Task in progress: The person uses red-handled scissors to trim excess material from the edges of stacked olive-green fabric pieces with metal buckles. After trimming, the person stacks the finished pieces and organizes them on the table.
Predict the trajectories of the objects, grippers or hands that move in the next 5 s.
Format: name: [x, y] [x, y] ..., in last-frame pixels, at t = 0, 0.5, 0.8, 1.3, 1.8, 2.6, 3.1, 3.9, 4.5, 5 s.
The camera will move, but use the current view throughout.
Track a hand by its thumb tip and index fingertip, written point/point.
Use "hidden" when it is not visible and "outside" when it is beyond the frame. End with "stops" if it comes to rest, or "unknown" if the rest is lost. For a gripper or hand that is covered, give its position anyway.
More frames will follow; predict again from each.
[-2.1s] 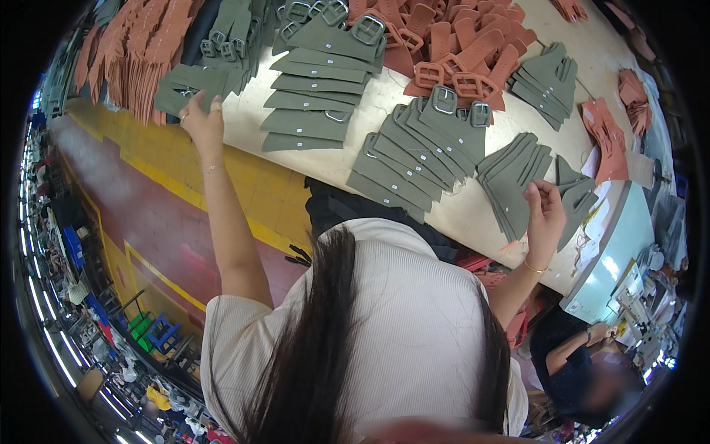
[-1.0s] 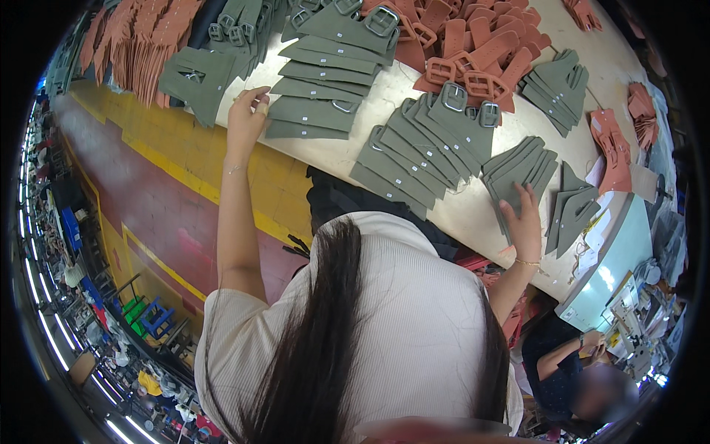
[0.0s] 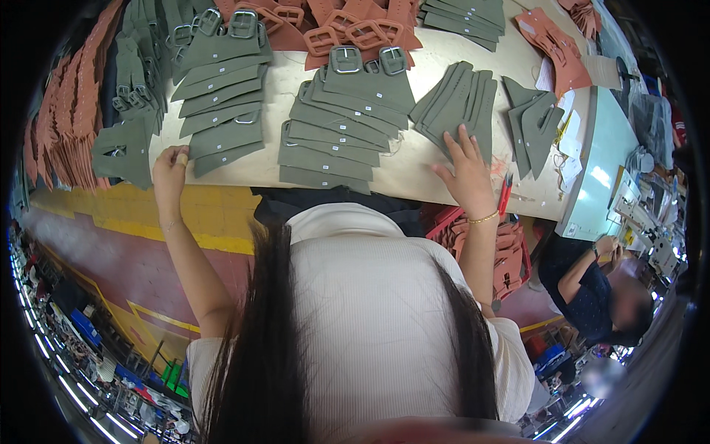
olive-green double-buckle piece: [366, 87] [366, 87] [361, 86] [414, 89] [435, 91] [371, 16] [240, 115] [124, 154] [120, 148] [122, 147]
olive-green double-buckle piece: [219, 87] [219, 87] [219, 87] [219, 87] [224, 94] [220, 115] [230, 136] hidden hidden hidden
left hand: [185, 148]/[183, 150] [186, 144]/[185, 148] [184, 142]/[183, 147] [182, 115]/[182, 102] [196, 97]/[187, 94] [197, 128]/[188, 126] [225, 128]/[229, 125] [141, 172]/[130, 165] [107, 145]/[103, 156] [110, 130]/[105, 138]
right hand: [436, 167]/[448, 134] [394, 133]/[397, 112] [381, 114]/[383, 104] [460, 101]/[464, 97] [473, 111]/[477, 108] [377, 69]/[374, 54] [270, 149]/[268, 139] [519, 134]/[520, 130] [528, 150]/[550, 152] [527, 144]/[546, 153]

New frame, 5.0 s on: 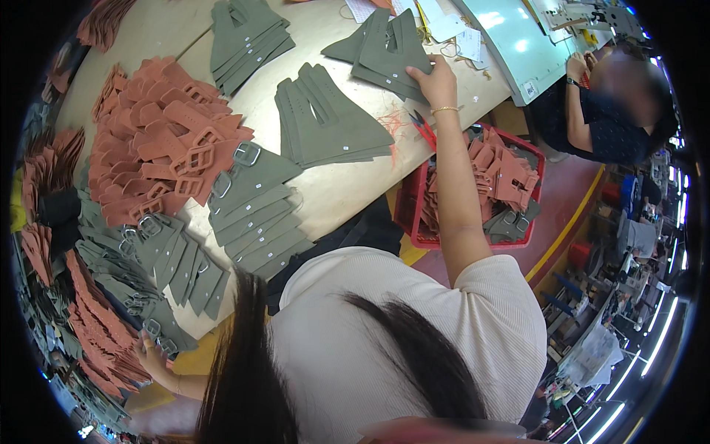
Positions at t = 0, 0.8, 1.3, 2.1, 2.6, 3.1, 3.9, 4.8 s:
olive-green two-strap piece: [396, 55] [271, 51] [248, 20] [179, 281] [164, 328] [156, 334] [160, 339] [160, 339]
olive-green two-strap piece: [244, 27] [244, 27] [249, 32] [198, 266] [168, 328] hidden hidden hidden
left hand: [142, 331]/[144, 337] [153, 323]/[154, 329] [172, 347]/[173, 354] [187, 283]/[189, 268] [175, 337]/[176, 344] [159, 320]/[150, 333] [171, 292]/[157, 278] [159, 282]/[149, 275]
right hand: [409, 69]/[434, 56] [293, 35]/[298, 22] [268, 13]/[279, 5] [195, 233]/[182, 222] [245, 148]/[244, 142] [306, 102]/[307, 95] [330, 147]/[315, 117] [341, 191]/[335, 160]

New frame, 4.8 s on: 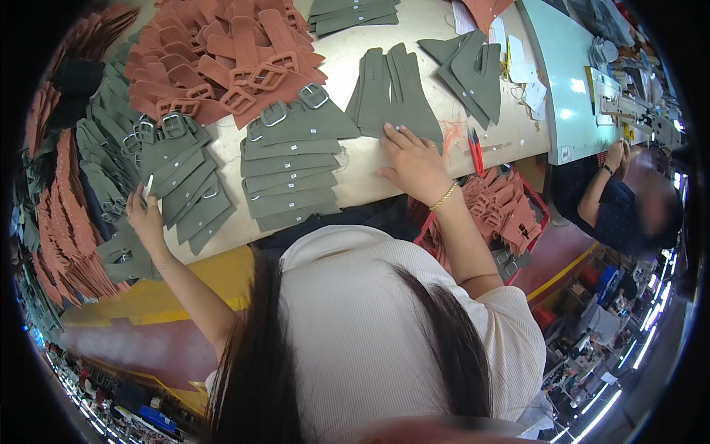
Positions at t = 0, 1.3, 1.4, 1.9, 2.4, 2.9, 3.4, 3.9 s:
olive-green double-buckle piece: [290, 164] [290, 164] [290, 164] [290, 164] [281, 160] [269, 123] [279, 141] [265, 166]
olive-green double-buckle piece: [177, 172] [177, 172] [177, 172] [177, 172] [180, 171] [120, 232] [269, 164] [253, 189]
left hand: [148, 195]/[140, 184] [156, 211]/[146, 204] [155, 209]/[147, 202] [147, 181]/[142, 174] [156, 182]/[161, 188] [106, 222]/[116, 234] [244, 177]/[251, 171] [232, 183]/[233, 172]
right hand: [383, 171]/[388, 141] [332, 185]/[323, 175] [330, 184]/[317, 171] [329, 182]/[312, 158] [318, 167]/[304, 154] [308, 113]/[299, 96] [308, 157]/[283, 148] [313, 170]/[296, 143]

